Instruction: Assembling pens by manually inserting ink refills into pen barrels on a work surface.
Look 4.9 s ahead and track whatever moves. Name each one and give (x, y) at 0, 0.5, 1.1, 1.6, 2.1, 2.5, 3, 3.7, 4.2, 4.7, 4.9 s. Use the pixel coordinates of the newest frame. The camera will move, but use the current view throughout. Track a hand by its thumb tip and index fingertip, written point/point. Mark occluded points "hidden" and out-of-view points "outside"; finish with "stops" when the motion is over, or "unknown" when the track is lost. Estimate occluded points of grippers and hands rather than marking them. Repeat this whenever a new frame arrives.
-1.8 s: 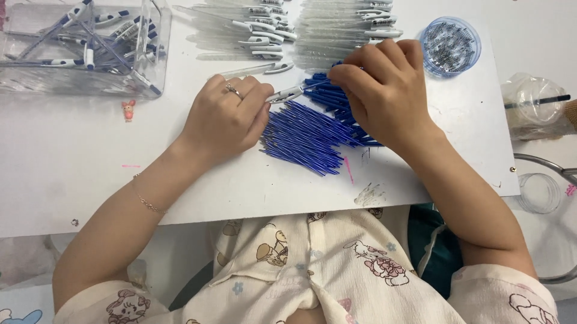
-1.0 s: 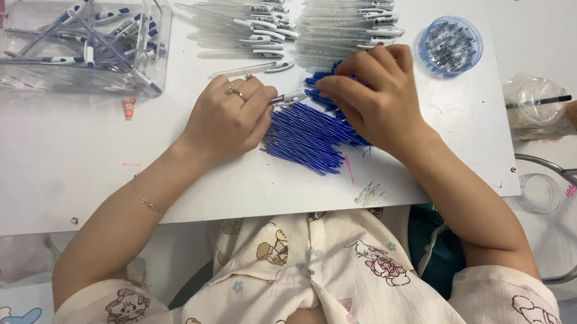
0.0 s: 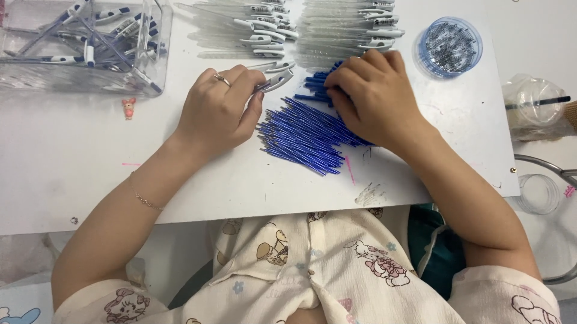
clear pen barrel with white clip: (260, 89) (271, 101) (288, 109) (210, 75) (113, 33) stops
dark blue plastic tube: (328, 90) (314, 86) hidden hidden hidden hidden hidden hidden hidden hidden hidden
left hand: (257, 91)/(260, 84) (270, 102)/(271, 95) (278, 97)/(283, 102) (62, 19)/(53, 6) (209, 60)/(211, 39) (225, 68)/(231, 47) (234, 73)/(229, 61) (230, 72)/(229, 59) (229, 72)/(231, 66) stops
right hand: (330, 87)/(331, 86) (335, 80)/(327, 79) (317, 106)/(314, 69) (450, 54)/(449, 47) (455, 31)/(452, 21) (451, 30)/(451, 23) (456, 40)/(447, 23) (433, 42)/(445, 31) (453, 44)/(447, 23) (462, 49)/(442, 41) (462, 46)/(444, 40)

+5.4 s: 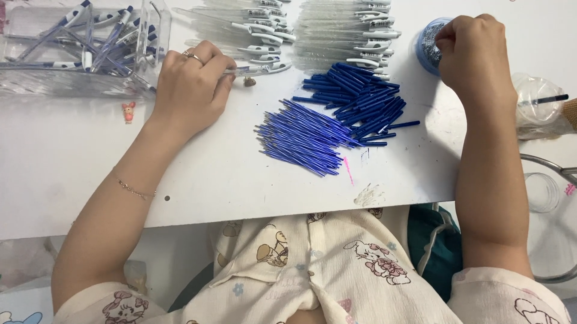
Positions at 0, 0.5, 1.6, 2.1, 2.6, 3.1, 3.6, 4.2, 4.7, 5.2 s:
clear pen barrel with white clip: (232, 70) (232, 72) (255, 84) (261, 102) (251, 95) (287, 121) (239, 75) (244, 71) (278, 113) (278, 117)
thin blue ink refill: hidden hidden hidden hidden hidden hidden (316, 123) (347, 62) (318, 88) (301, 104)
small metal spring: hidden hidden (318, 93) (296, 114) (299, 104) (321, 103) hidden hidden hidden hidden
left hand: (229, 74)/(230, 67) (229, 75)/(231, 69) (277, 112)/(263, 104) (291, 121)/(267, 126) (281, 116)/(265, 119) (288, 132)/(273, 138) (266, 101)/(248, 107) (234, 112)/(237, 103) (256, 138)/(259, 139) (257, 138)/(263, 140)
right hand: (451, 41)/(438, 42) (444, 49)/(436, 47) (333, 91)/(323, 79) (306, 109)/(294, 108) (312, 110)/(300, 107) (330, 100)/(315, 94) (310, 129)/(311, 117) (351, 59)/(345, 62) (340, 74)/(328, 77) (324, 100)/(311, 92)

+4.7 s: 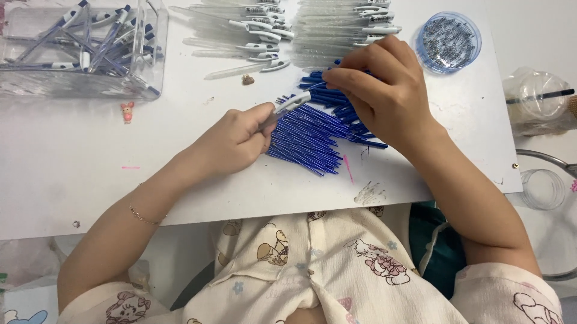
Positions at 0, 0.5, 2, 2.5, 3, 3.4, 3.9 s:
clear pen barrel with white clip: (278, 112) (277, 115) (282, 98) (284, 100) (284, 104) (280, 107) (282, 111)
thin blue ink refill: (317, 86) (301, 102) hidden hidden hidden hidden hidden
dark blue plastic tube: hidden hidden (344, 55) (329, 67) (326, 71) (293, 98) (297, 107)
left hand: (255, 137)/(258, 138) (257, 137)/(263, 139) (274, 111)/(284, 116) (276, 112)/(282, 118) (278, 116)/(281, 120) (278, 114)/(278, 112) (275, 109)/(276, 104)
right hand: (339, 71)/(327, 74) (323, 98)/(310, 90) (353, 58)/(347, 50) (356, 47)/(340, 51) (355, 50)/(336, 54) (345, 61)/(329, 64) (319, 102)/(308, 82)

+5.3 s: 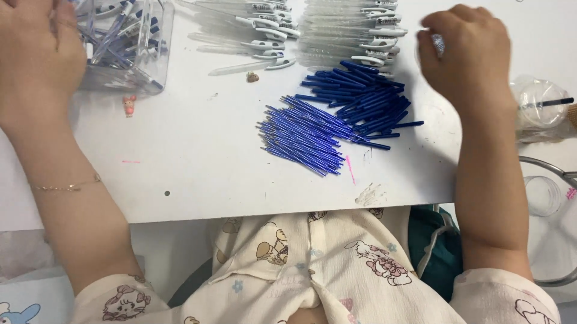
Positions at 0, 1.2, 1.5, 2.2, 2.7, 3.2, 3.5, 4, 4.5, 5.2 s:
clear pen barrel with white clip: (252, 67) (254, 66) (248, 69) (276, 128) (307, 105) (314, 78) (316, 81) (300, 101) (236, 67) (268, 94)
thin blue ink refill: hidden hidden hidden hidden hidden hidden hidden hidden (320, 120) (333, 64)
small metal spring: hidden hidden hidden (295, 125) (333, 90) (377, 49) (364, 61) (334, 87) hidden hidden
left hand: (71, 12)/(61, 15) (228, 79)/(231, 66) (221, 74)/(222, 72) (289, 120)/(293, 120) (290, 110)/(291, 101) (268, 89)/(275, 81) (272, 91)/(277, 84) (269, 115)/(299, 87) (243, 104)/(251, 72) (276, 101)/(280, 93)
right hand: (423, 34)/(424, 26) (435, 42)/(446, 33) (406, 36)/(416, 27) (298, 128)/(294, 123) (345, 78)/(344, 80) (392, 45)/(389, 52) (375, 59)/(372, 63) (344, 80)/(341, 81) (316, 130)/(318, 115) (375, 40)/(362, 48)

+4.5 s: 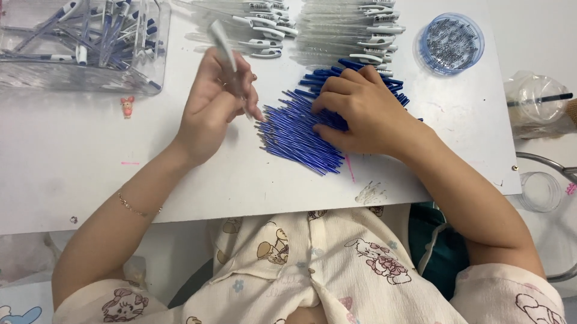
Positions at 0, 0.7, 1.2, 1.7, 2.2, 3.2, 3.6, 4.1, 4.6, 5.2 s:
clear pen barrel with white clip: (233, 67) (266, 94) (266, 106) (264, 96) (269, 102) (269, 108) (283, 119) (184, 20) hidden hidden
thin blue ink refill: (318, 119) (330, 63) (320, 78) hidden hidden hidden hidden hidden hidden hidden
dark blue plastic tube: hidden hidden hidden (319, 98) (307, 90) (306, 91) hidden hidden hidden hidden
left hand: (240, 104)/(248, 71) (273, 101)/(278, 93) (279, 110)/(284, 99) (269, 97)/(277, 97) (273, 105)/(280, 98) (280, 112)/(285, 106) (290, 120)/(292, 109) (173, 43)/(165, 20) (122, 24)/outside (233, 68)/(236, 40)
right hand: (315, 129)/(316, 115) (373, 38)/(359, 46) (359, 53)/(343, 61) (313, 100)/(313, 90) (311, 88)/(315, 88) (327, 89)/(316, 84) (310, 117)/(303, 93) (372, 46)/(372, 28) (456, 54)/(443, 43) (466, 40)/(460, 36)

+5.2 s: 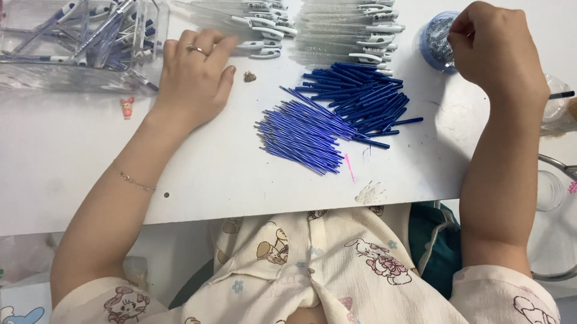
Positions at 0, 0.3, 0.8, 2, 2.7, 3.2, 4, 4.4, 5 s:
clear pen barrel with white clip: (241, 53) (237, 64) (237, 65) (258, 117) (253, 112) (262, 117) (264, 115) (271, 133) (261, 111)
small metal spring: hidden hidden (446, 46) (305, 110) (291, 123) (294, 121) (287, 94) (298, 109) hidden
left hand: (231, 68)/(234, 41) (230, 70)/(227, 59) (228, 73)/(225, 64) (306, 127)/(298, 110) (285, 102)/(271, 112) (288, 105)/(270, 111) (282, 102)/(274, 100) (292, 120)/(292, 115) (276, 113)/(274, 84)
right hand: (465, 38)/(458, 34) (469, 40)/(455, 28) (459, 50)/(450, 45) (311, 112)/(310, 110) (299, 128)/(294, 120) (308, 122)/(297, 121) (302, 116)/(292, 99) (307, 112)/(298, 108) (455, 25)/(454, 30)

